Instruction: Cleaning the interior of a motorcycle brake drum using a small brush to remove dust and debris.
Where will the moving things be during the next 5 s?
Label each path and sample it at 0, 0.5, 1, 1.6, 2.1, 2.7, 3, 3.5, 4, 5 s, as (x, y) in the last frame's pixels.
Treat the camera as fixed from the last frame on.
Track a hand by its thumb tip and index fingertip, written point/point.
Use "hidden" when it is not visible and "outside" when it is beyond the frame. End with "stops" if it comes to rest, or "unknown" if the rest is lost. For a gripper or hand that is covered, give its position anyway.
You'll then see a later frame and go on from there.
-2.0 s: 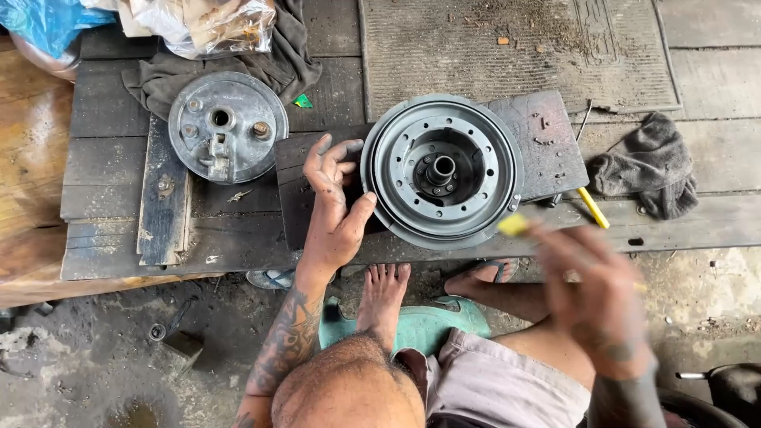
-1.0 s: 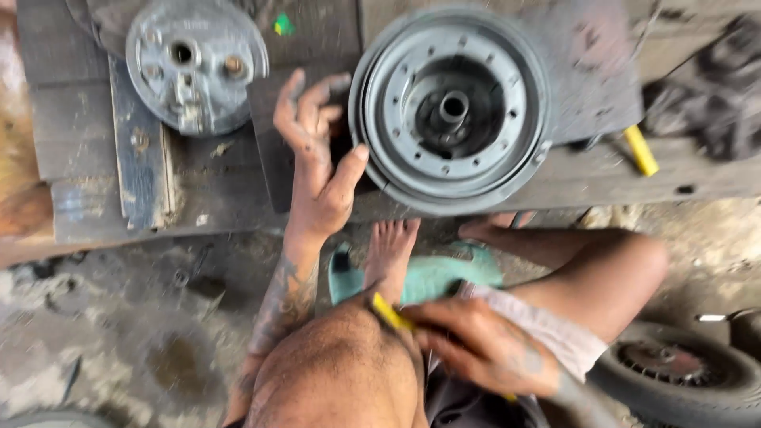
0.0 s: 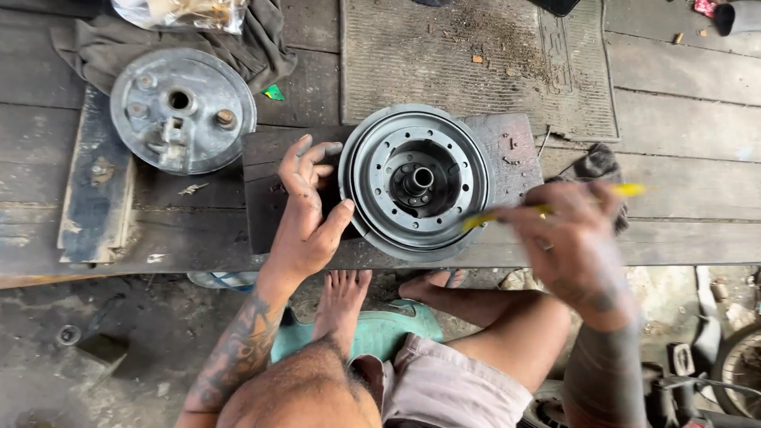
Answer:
small yellow-handled brush: (549, 207) (537, 179) (536, 188) (489, 227) (495, 226) (501, 241) (514, 239) (498, 234) (447, 197) (451, 160)
right hand: (506, 222)/(495, 215) (501, 190)/(486, 191) (507, 190)/(488, 183) (460, 232)/(434, 219) (466, 238)/(440, 234) (476, 245)/(454, 233) (489, 240)/(467, 229) (467, 233)/(446, 222) (417, 196)/(398, 192) (420, 164)/(408, 168)

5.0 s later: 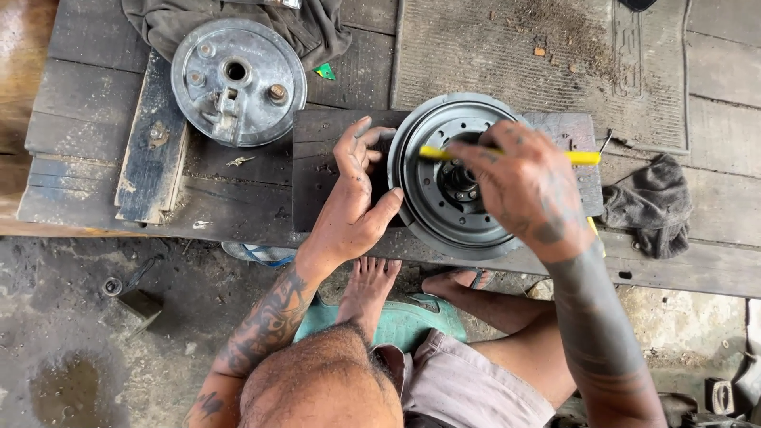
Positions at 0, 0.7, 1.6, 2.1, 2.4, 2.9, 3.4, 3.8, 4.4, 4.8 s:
small yellow-handled brush: (509, 156) (523, 148) (539, 156) (542, 146) (485, 94) (648, 69) (620, 185) (602, 228) (587, 254) (575, 204)
right hand: (475, 157)/(460, 160) (488, 145)/(472, 142) (507, 144)/(495, 132) (505, 145)/(491, 135) (456, 124)/(447, 124) (575, 87)/(558, 95) (567, 163)/(566, 185) (558, 203)/(561, 196) (530, 245)/(523, 255) (537, 238)/(497, 236)

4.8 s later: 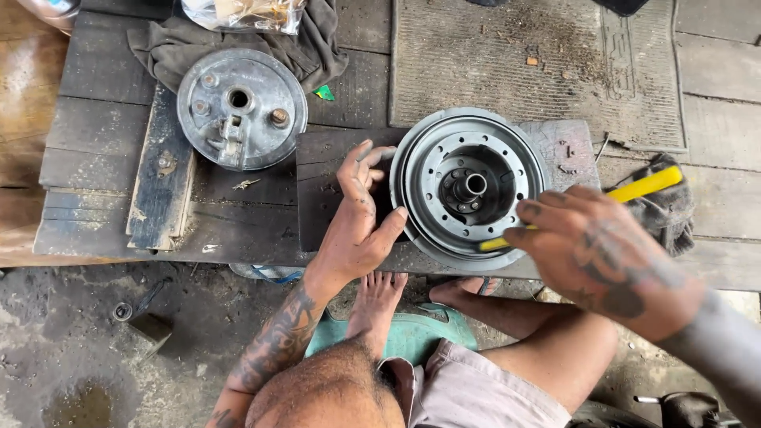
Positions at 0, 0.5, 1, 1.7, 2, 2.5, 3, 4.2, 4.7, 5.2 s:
small yellow-handled brush: (579, 210) (471, 247) (465, 229) (541, 91) (462, 85) (585, 205) (617, 236) (482, 94) (576, 265) (556, 148)
right hand: (543, 246)/(504, 245) (441, 269)/(438, 214) (449, 249)/(447, 221) (489, 134)/(467, 134) (458, 131)/(426, 145) (561, 181)/(541, 170) (570, 232)/(563, 201) (459, 126)/(442, 135) (550, 237)/(553, 238) (512, 136)/(507, 131)

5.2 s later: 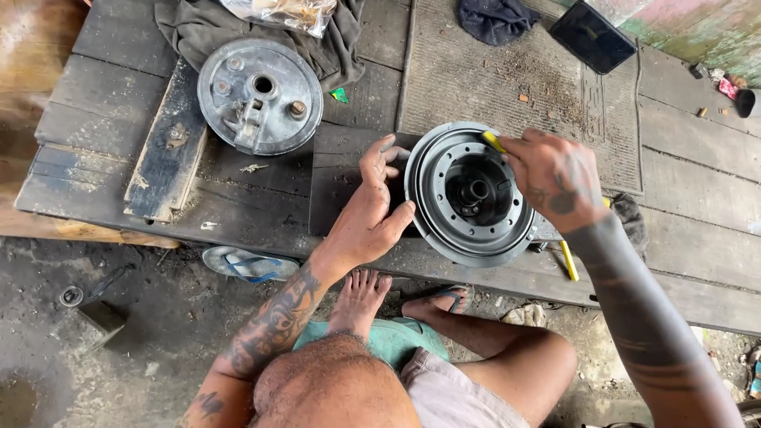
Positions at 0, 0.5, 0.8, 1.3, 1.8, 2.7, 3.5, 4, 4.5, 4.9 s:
small yellow-handled brush: (546, 171) (485, 158) (491, 139) (606, 168) (468, 104) (545, 306) (534, 308) (475, 259) (481, 283) (494, 286)
left hand: (407, 208)/(393, 138) (408, 206)/(396, 143) (409, 208)/(398, 142) (413, 206)/(402, 144) (418, 207)/(398, 141) (410, 211)/(396, 139) (400, 191)/(389, 141) (395, 191)/(386, 140) stops
right hand: (510, 157)/(505, 152) (469, 197)/(439, 200) (452, 169)/(429, 167) (546, 151)/(555, 164) (439, 139)/(422, 145) (530, 273)/(532, 265) (502, 288)/(501, 260) (385, 312)/(427, 212) (399, 315)/(441, 233) (451, 262)/(449, 244)

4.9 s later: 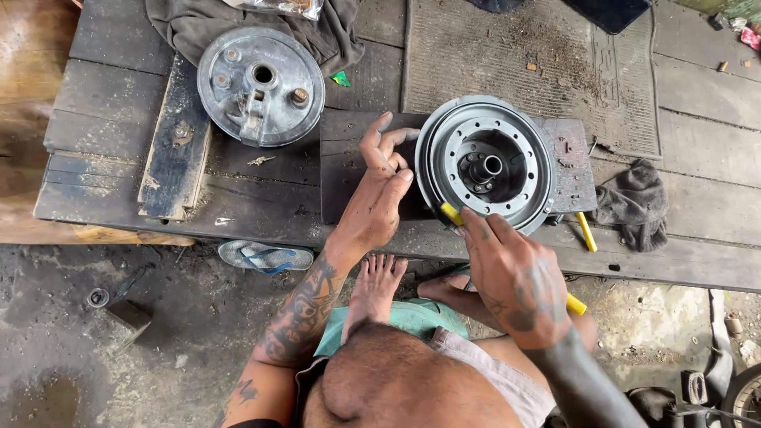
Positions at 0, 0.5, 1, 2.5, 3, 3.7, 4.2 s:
small yellow-handled brush: (512, 258) (519, 264) (521, 259) (547, 270) (471, 190) (512, 119) (519, 106)
left hand: (405, 173)/(389, 116) (406, 169)/(389, 115) (406, 174)/(390, 118) (418, 178)/(404, 118) (414, 161)/(395, 111) (403, 168)/(388, 115) (416, 171)/(390, 114)
right hand: (466, 237)/(464, 219) (472, 244)/(476, 236) (472, 239)/(472, 232) (511, 258)/(505, 248) (439, 171)/(438, 173) (462, 118)/(460, 130) (468, 114)/(485, 110)

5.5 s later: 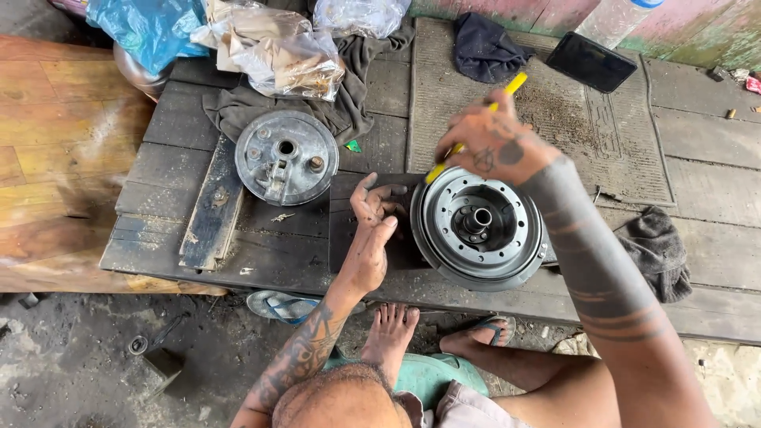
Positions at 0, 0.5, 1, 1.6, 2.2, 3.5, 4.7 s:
small yellow-handled brush: (477, 127) (592, 254) (593, 319) (497, 314) (642, 278) (584, 195) (594, 208)
left hand: (392, 219)/(378, 174) (410, 232)/(385, 177) (410, 232)/(385, 179) (400, 229)/(384, 180) (406, 233)/(391, 181) (412, 234)/(390, 183) (411, 238)/(388, 180)
right hand: (443, 162)/(435, 155) (558, 242)/(561, 251) (544, 304)/(530, 290) (457, 304)/(445, 286) (593, 257)/(583, 244) (535, 182)/(531, 183) (520, 226)/(518, 211)

